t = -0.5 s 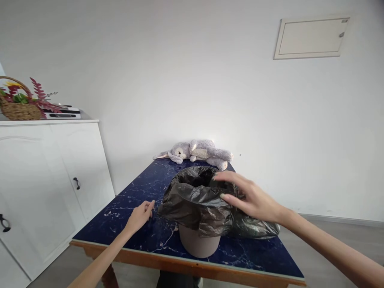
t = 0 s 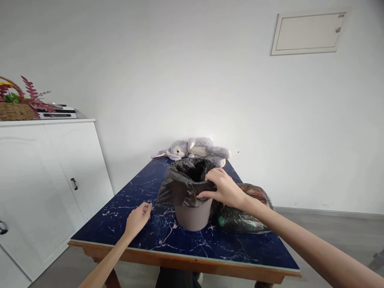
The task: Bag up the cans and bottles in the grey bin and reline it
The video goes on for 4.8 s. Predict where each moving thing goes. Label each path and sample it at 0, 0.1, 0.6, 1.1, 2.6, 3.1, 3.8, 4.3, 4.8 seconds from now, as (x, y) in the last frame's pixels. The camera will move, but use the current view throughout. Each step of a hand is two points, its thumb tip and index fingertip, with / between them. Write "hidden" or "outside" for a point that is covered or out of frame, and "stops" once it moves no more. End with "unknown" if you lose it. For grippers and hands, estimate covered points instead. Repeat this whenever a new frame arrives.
grey bin: (193, 208) (194, 198) (222, 174) (231, 174) stops
black bin liner: (190, 179) (192, 172) (222, 157) (232, 157) stops
left hand: (153, 204)/(151, 213) (153, 204)/(150, 214) (153, 204)/(151, 213) (157, 211)/(154, 220) stops
right hand: (197, 198)/(209, 189) (197, 186)/(205, 179) (224, 163)/(227, 160) (208, 237)/(203, 236) (209, 226)/(206, 230) (209, 226)/(206, 230) (210, 226)/(206, 230) (210, 226)/(206, 230) (250, 229)/(245, 224)

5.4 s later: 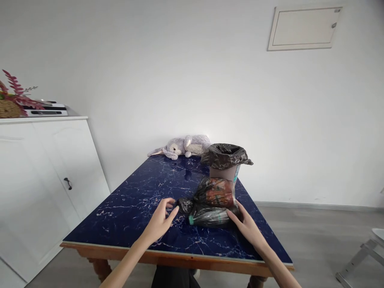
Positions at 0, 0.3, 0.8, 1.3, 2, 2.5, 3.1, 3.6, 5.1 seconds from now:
translucent black trash bag: (212, 203) (200, 201) (197, 201) (198, 203) (197, 209) (194, 210) (192, 220) (194, 216) (186, 229)
clear bottle with teal cap: hidden hidden hidden hidden hidden hidden (194, 227) (191, 224) (134, 183)
left hand: (177, 208)/(176, 202) (182, 205)/(180, 198) (186, 213)/(187, 209) (178, 210)/(176, 217) (170, 229)/(175, 223) (147, 220)/(150, 211) (202, 251)/(207, 256) (186, 231)/(188, 220) (120, 166)/(109, 163)
right hand: (229, 211)/(231, 199) (220, 204)/(222, 195) (209, 220)/(200, 214) (218, 210)/(219, 211) (226, 209)/(226, 206) (232, 214)/(230, 219) (231, 219)/(229, 225) (229, 219)/(228, 221) (227, 217)/(228, 225)

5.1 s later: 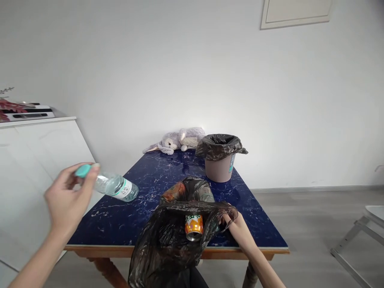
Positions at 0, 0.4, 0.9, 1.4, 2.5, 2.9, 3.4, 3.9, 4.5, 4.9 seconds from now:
translucent black trash bag: (180, 224) (180, 226) (179, 226) (180, 228) (190, 227) (185, 227) (182, 227) (182, 225) (192, 220) (188, 222)
clear bottle with teal cap: (112, 184) (122, 194) (122, 191) (127, 183) stops
orange soda can: (194, 226) (194, 226) (194, 226) (194, 226) (181, 212) (159, 219) (108, 212) (115, 200) stops
left hand: (99, 167)/(89, 165) (125, 172)/(121, 176) (136, 196)/(127, 192) unknown

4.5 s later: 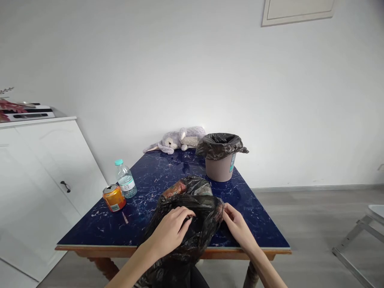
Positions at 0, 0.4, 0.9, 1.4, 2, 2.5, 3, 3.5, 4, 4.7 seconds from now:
translucent black trash bag: (192, 220) (188, 222) (190, 223) (184, 227) (182, 224) (181, 223) (180, 226) (179, 228) (180, 230) (186, 226)
clear bottle with teal cap: hidden (198, 213) (187, 207) (169, 210) (123, 192) (135, 187) (135, 185) (134, 185) (131, 184) (130, 184)
left hand: (191, 220)/(196, 219) (198, 222)/(192, 208) (184, 213)/(182, 204) (148, 204)/(149, 194) (103, 182)/(99, 170) (127, 172)/(128, 165) (133, 168)/(134, 162) (133, 169)/(130, 163) (129, 167)/(126, 160) (178, 207)/(182, 199)

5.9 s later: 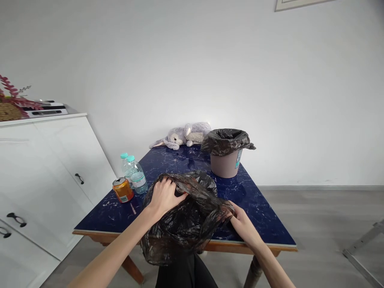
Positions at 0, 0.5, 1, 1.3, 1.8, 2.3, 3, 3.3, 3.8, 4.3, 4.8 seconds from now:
translucent black trash bag: (187, 216) (197, 210) (186, 224) (186, 225) (184, 224) (184, 222) (185, 224) (179, 224) (184, 224) (192, 218) (196, 221)
orange soda can: (176, 187) (177, 226) (97, 207) (101, 203) (109, 195) stops
left hand: (186, 193)/(176, 189) (167, 232)/(170, 210) (102, 201)/(90, 199) (107, 196)/(96, 198) (112, 200)/(98, 193) (151, 221)/(146, 205) (176, 220)/(180, 204) (169, 220)/(167, 206) (186, 218)/(186, 200) (170, 222)/(175, 206) (159, 237)/(167, 238)
right hand: (222, 207)/(218, 210) (237, 200)/(232, 207) (235, 204)/(232, 212) (232, 206)/(228, 208) (230, 206)/(225, 204) (224, 208)/(218, 205) (195, 198)/(193, 185) (197, 207)/(197, 199) (200, 209)/(202, 195) (216, 215)/(215, 201) (242, 244)/(227, 229)

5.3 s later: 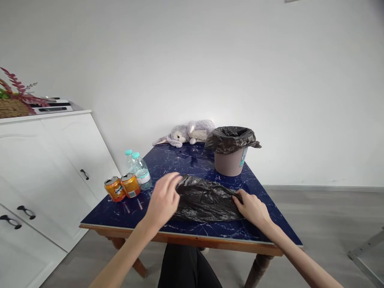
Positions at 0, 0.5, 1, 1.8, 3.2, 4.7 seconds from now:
translucent black trash bag: (203, 200) (199, 202) (203, 219) (194, 213) (198, 206) (242, 192)
left hand: (175, 190)/(183, 176) (188, 202)/(188, 189) (200, 251)/(202, 216) (190, 244)/(191, 225) (191, 218)/(196, 201) (173, 206)/(173, 197)
right hand: (235, 196)/(235, 197) (223, 205)/(221, 192) (258, 255)/(239, 247) (194, 194)/(191, 185) (197, 217)/(195, 200) (227, 215)/(224, 197)

